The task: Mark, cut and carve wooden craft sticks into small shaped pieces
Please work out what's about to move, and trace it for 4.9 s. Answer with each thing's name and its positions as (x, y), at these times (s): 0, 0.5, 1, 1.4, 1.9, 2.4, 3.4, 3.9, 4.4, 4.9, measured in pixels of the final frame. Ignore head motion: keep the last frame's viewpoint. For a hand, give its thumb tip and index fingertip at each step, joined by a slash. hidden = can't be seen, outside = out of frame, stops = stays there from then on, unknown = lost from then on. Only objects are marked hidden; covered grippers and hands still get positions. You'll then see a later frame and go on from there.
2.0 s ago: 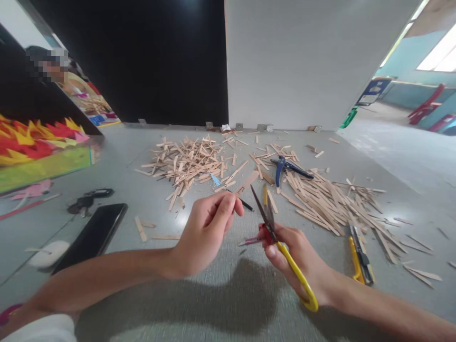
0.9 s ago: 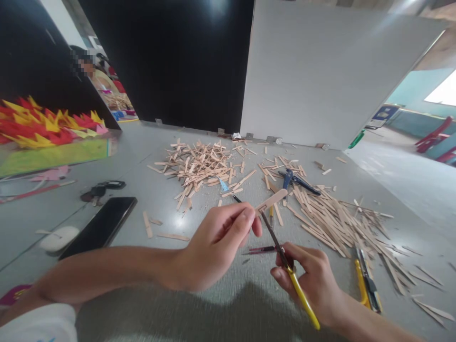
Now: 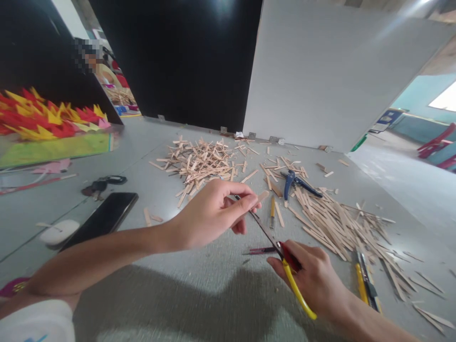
red and yellow handled scissors: (280, 253) (282, 254) (289, 261) (292, 253) (292, 251) (294, 258) (289, 268) (288, 268) stops
short wooden craft stick: (259, 199) (248, 208) (248, 206) (262, 191) (265, 191) (265, 192) (287, 237) stops
left hand: (261, 198)/(256, 217) (260, 197)/(259, 217) (260, 196)/(259, 214) (241, 204)/(254, 201) (242, 204)/(253, 200) (256, 204)/(251, 214) (288, 252)/(271, 257) (289, 252)/(274, 258) (291, 255)/(273, 261) (296, 259)/(272, 262)
right hand: (268, 255)/(284, 269) (271, 252)/(286, 266) (270, 272)/(302, 294) (271, 252)/(303, 278) (276, 247)/(297, 272) (274, 256)/(302, 283) (286, 292)/(267, 275) (285, 294)/(266, 274) (285, 290)/(269, 273) (280, 279)/(267, 282)

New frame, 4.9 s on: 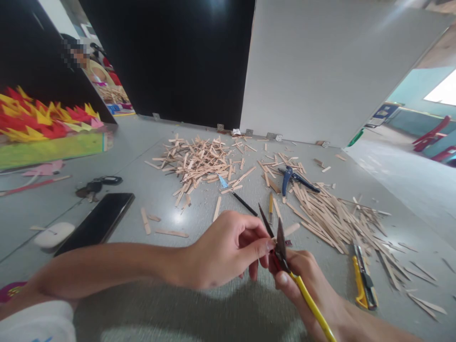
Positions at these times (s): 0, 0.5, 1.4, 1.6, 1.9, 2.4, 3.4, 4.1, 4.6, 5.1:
red and yellow handled scissors: (286, 267) (285, 266) (284, 243) (293, 231) (292, 225) stops
short wooden craft stick: (284, 234) (284, 234) (273, 219) (273, 210) (269, 210) (251, 217) (251, 203) (247, 220) (257, 220) (252, 208)
left hand: (293, 254)/(270, 258) (279, 245)/(269, 258) (278, 225)/(266, 237) (272, 215)/(266, 229) (268, 220)/(273, 215) (261, 223)/(263, 221) (255, 211)/(260, 199) (257, 213)/(263, 219) (253, 221)/(252, 217) (256, 206)/(259, 216)
right hand: (277, 274)/(266, 278) (273, 276)/(271, 281) (285, 258)/(268, 255) (293, 227)/(274, 240) (293, 215)/(274, 231) stops

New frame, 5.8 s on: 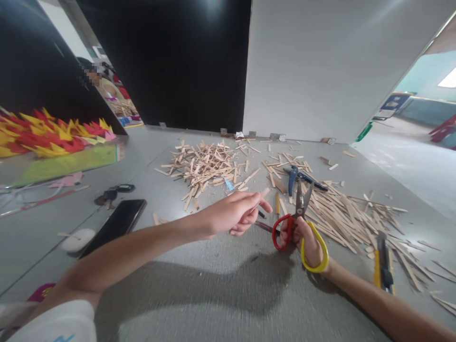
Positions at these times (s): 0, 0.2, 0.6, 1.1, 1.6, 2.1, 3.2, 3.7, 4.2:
red and yellow handled scissors: (299, 223) (298, 223) (299, 223) (299, 223) (300, 222) (299, 224) (331, 184) (345, 205) (345, 205)
short wooden craft stick: (262, 196) (264, 201) (256, 265) (246, 281) (246, 281) (248, 269) (235, 202) (236, 202) hidden
left hand: (264, 193)/(271, 215) (261, 193)/(271, 211) (253, 197)/(262, 200) (241, 186)/(245, 180) (234, 210)/(243, 203) (237, 269)/(237, 272) (233, 207)/(232, 199) (232, 207)/(231, 198) (229, 203)/(233, 203)
right hand: (297, 214)/(282, 230) (297, 215)/(283, 230) (297, 214)/(283, 230) (296, 213)/(283, 229) (296, 213)/(282, 229) (294, 214)/(279, 229) (320, 195)/(326, 195) (310, 201)/(310, 206) (300, 205)/(295, 210)

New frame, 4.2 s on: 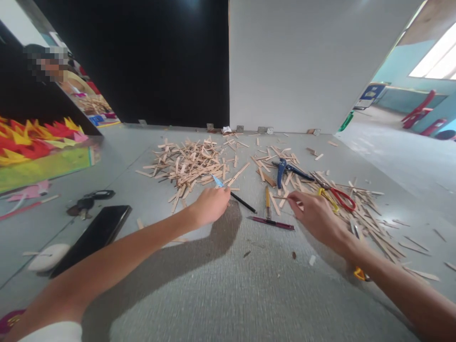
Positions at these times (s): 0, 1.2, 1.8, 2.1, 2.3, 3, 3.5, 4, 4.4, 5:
wooden craft stick: hidden (265, 240) (259, 237) (263, 236) (263, 236) (263, 236) (263, 236) (263, 236) (263, 236) (257, 233)
black pen: (243, 202) (293, 221) (293, 229) (307, 212) (307, 208) (290, 239) (291, 241) (301, 231) (290, 242) (293, 237)
left hand: (220, 201)/(224, 201) (252, 241)/(250, 239) (265, 273)/(258, 246) (265, 273)/(259, 247) (264, 273)/(260, 248) (282, 318)/(305, 314) (289, 339)/(308, 340) (280, 321)/(289, 318) (274, 295)/(280, 283) (266, 272)/(260, 245)
right hand: (289, 197)/(285, 202) (274, 215)/(268, 225) (261, 222)/(266, 229) (282, 198)/(282, 207) (288, 192)/(285, 201) (269, 222)/(260, 231) (269, 225)/(260, 236) (265, 214)/(263, 218) (266, 223)/(259, 226) (265, 220)/(262, 221)

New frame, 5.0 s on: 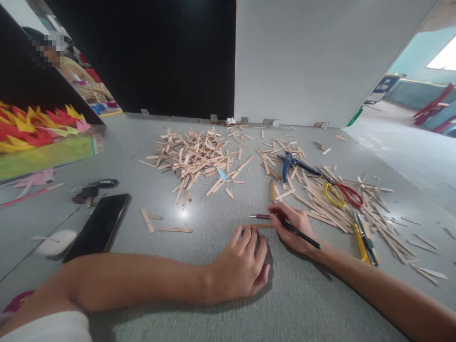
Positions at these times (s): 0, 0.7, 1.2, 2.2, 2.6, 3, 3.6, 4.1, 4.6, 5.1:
black pen: (297, 232) (290, 225) (284, 224) (301, 225) (294, 222) stops
left hand: (269, 265)/(263, 239) (268, 270)/(272, 253) (268, 269)/(272, 257) (265, 257)/(269, 238) (265, 254)/(266, 239) (266, 255)/(266, 239) (265, 259)/(264, 242) (267, 259)/(261, 241) stops
right hand: (269, 214)/(266, 215) (268, 211)/(264, 211) (265, 213)/(261, 214) (264, 213)/(275, 222) (260, 219)/(277, 231) stops

